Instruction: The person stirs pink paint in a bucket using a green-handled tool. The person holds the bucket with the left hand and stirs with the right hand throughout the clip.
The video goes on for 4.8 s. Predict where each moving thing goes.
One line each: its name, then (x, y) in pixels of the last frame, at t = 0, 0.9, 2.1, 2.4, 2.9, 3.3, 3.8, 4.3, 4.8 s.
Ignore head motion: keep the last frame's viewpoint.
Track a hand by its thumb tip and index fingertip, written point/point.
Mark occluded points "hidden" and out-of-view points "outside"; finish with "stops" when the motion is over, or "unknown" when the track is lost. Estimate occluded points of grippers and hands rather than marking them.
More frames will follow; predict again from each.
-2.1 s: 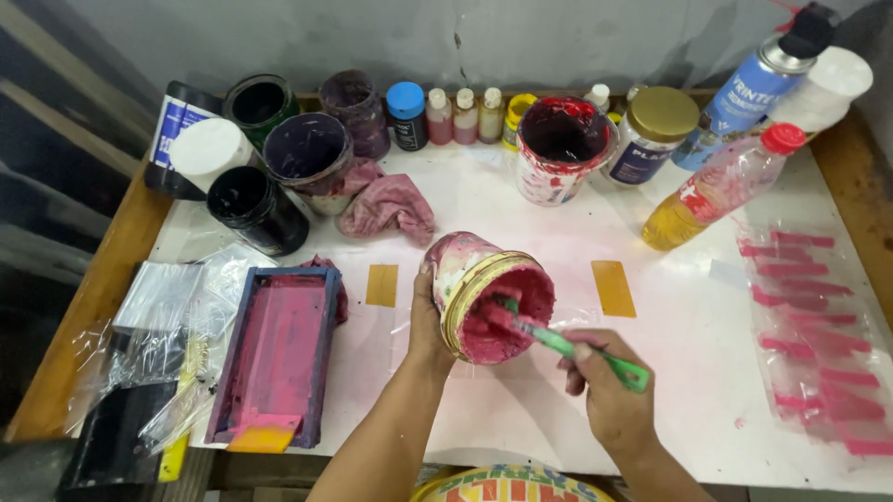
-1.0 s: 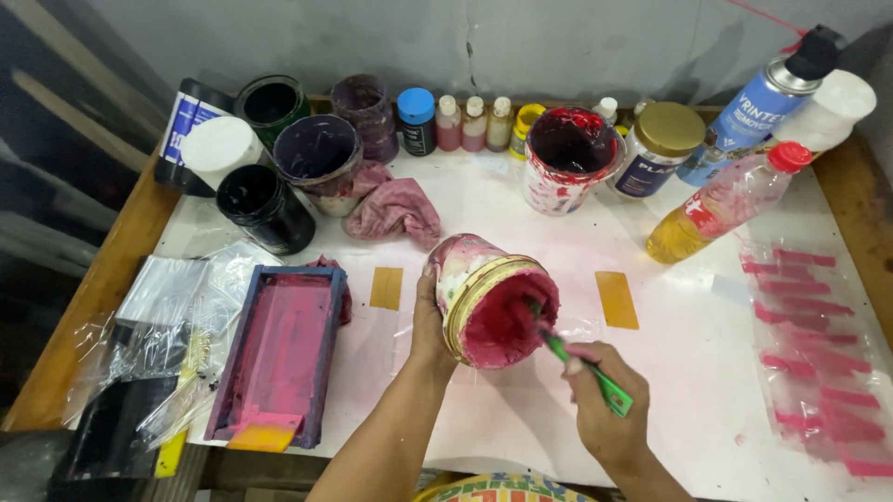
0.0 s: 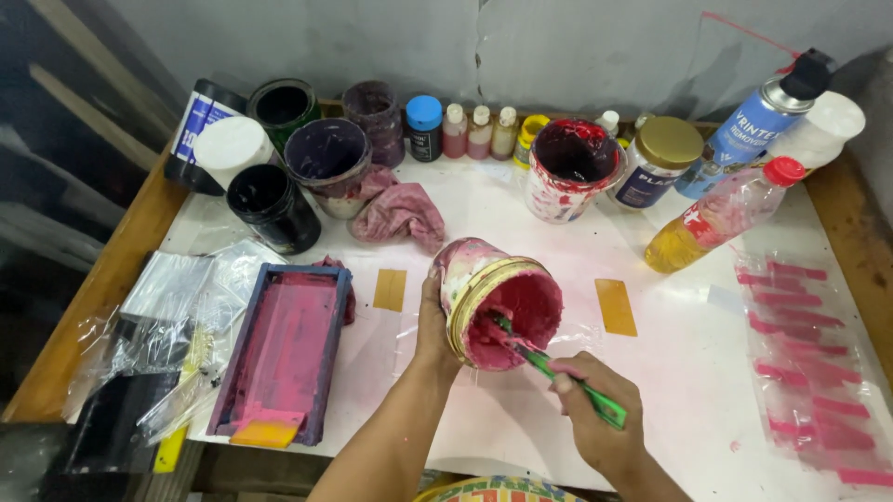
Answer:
green-handled spatula: (550, 367) (563, 359) (556, 378) (560, 369) (569, 358) (568, 360) (551, 381) (559, 359) (555, 363)
right hand: (562, 378)/(549, 364) (581, 370)/(567, 362) (554, 387)/(546, 375) (562, 377)/(555, 366) (580, 373)/(570, 359) (574, 373)/(562, 354) (559, 396)/(547, 383) (563, 385)/(556, 359) (556, 385)/(545, 363)

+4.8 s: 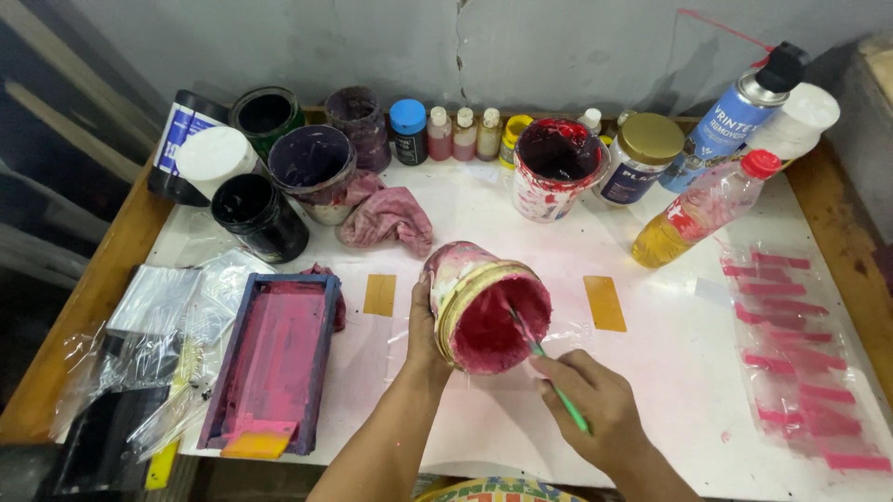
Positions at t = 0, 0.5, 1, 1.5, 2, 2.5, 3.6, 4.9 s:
right hand: (544, 382)/(533, 361) (553, 374)/(545, 363) (570, 374)/(562, 363) (543, 384)/(552, 364) (548, 379)/(553, 359) (558, 377)/(553, 361) (543, 384)/(537, 372) (546, 381)/(538, 361)

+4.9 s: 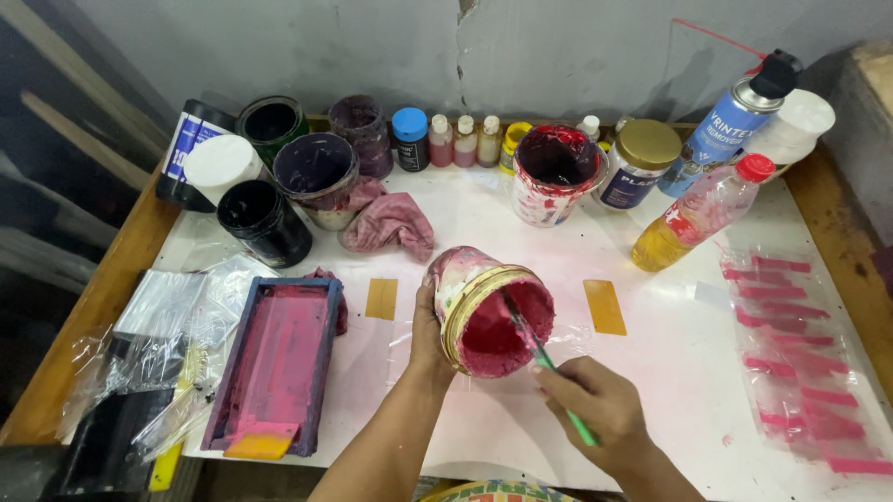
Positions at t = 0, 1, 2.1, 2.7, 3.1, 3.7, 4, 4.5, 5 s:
green-handled spatula: (547, 365) (561, 356) (523, 372) (555, 363) (557, 357) (554, 362) (557, 365) (557, 372) (563, 364)
right hand: (546, 387)/(537, 367) (566, 376)/(563, 360) (510, 387)/(526, 363) (562, 372)/(559, 362) (559, 369)/(551, 352) (557, 374)/(547, 360) (560, 375)/(551, 361) (551, 382)/(547, 367) (563, 376)/(553, 360)

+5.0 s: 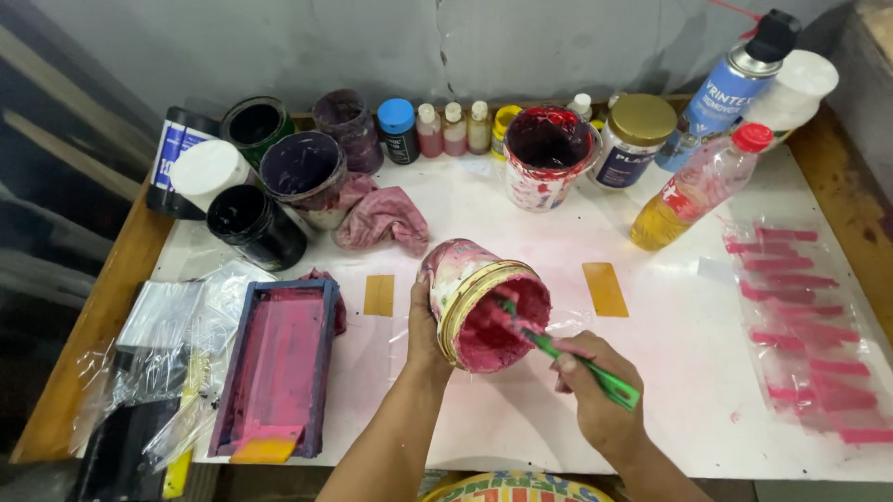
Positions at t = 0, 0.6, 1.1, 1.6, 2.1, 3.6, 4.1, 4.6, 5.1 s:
green-handled spatula: (561, 351) (552, 355) (548, 365) (560, 356) (555, 358) (552, 358) (558, 365) (574, 364) (541, 373)
right hand: (561, 364)/(551, 348) (559, 363)/(544, 348) (554, 368)/(544, 360) (555, 369)/(547, 356) (559, 375)/(548, 362) (562, 368)/(550, 358) (560, 368)/(550, 358) (590, 380)/(581, 371) (543, 382)/(536, 369)

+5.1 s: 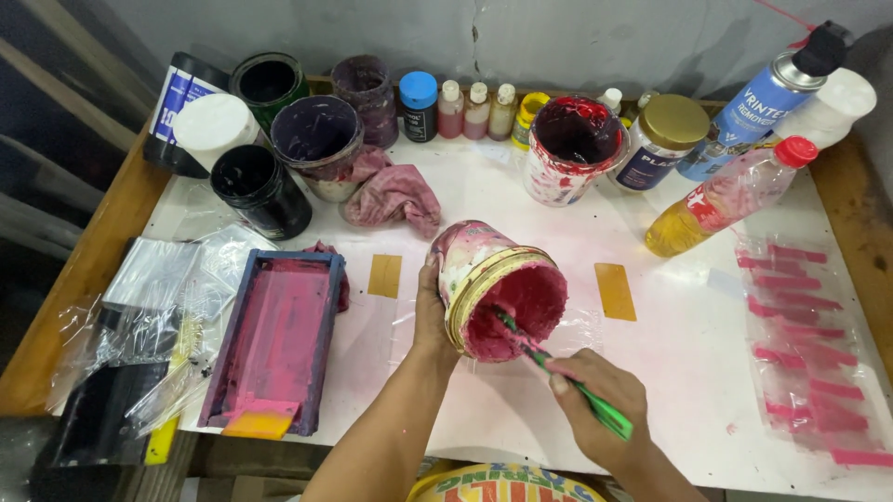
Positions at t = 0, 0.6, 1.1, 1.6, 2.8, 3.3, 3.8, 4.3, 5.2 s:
green-handled spatula: (555, 368) (563, 342) (598, 351) (601, 352) (559, 361) (578, 358) (575, 363) (573, 351) (579, 362)
left hand: (438, 252)/(471, 249) (435, 253)/(465, 246) (420, 248)/(454, 239) (422, 245)/(451, 237) (431, 251)/(467, 242) (433, 250)/(467, 243) stops
right hand: (557, 377)/(551, 364) (586, 348)/(579, 343) (623, 366)/(616, 353) (627, 370)/(618, 360) (560, 372)/(556, 356) (591, 375)/(583, 361) (583, 371)/(572, 359) (573, 362)/(569, 350) (591, 376)/(584, 370)

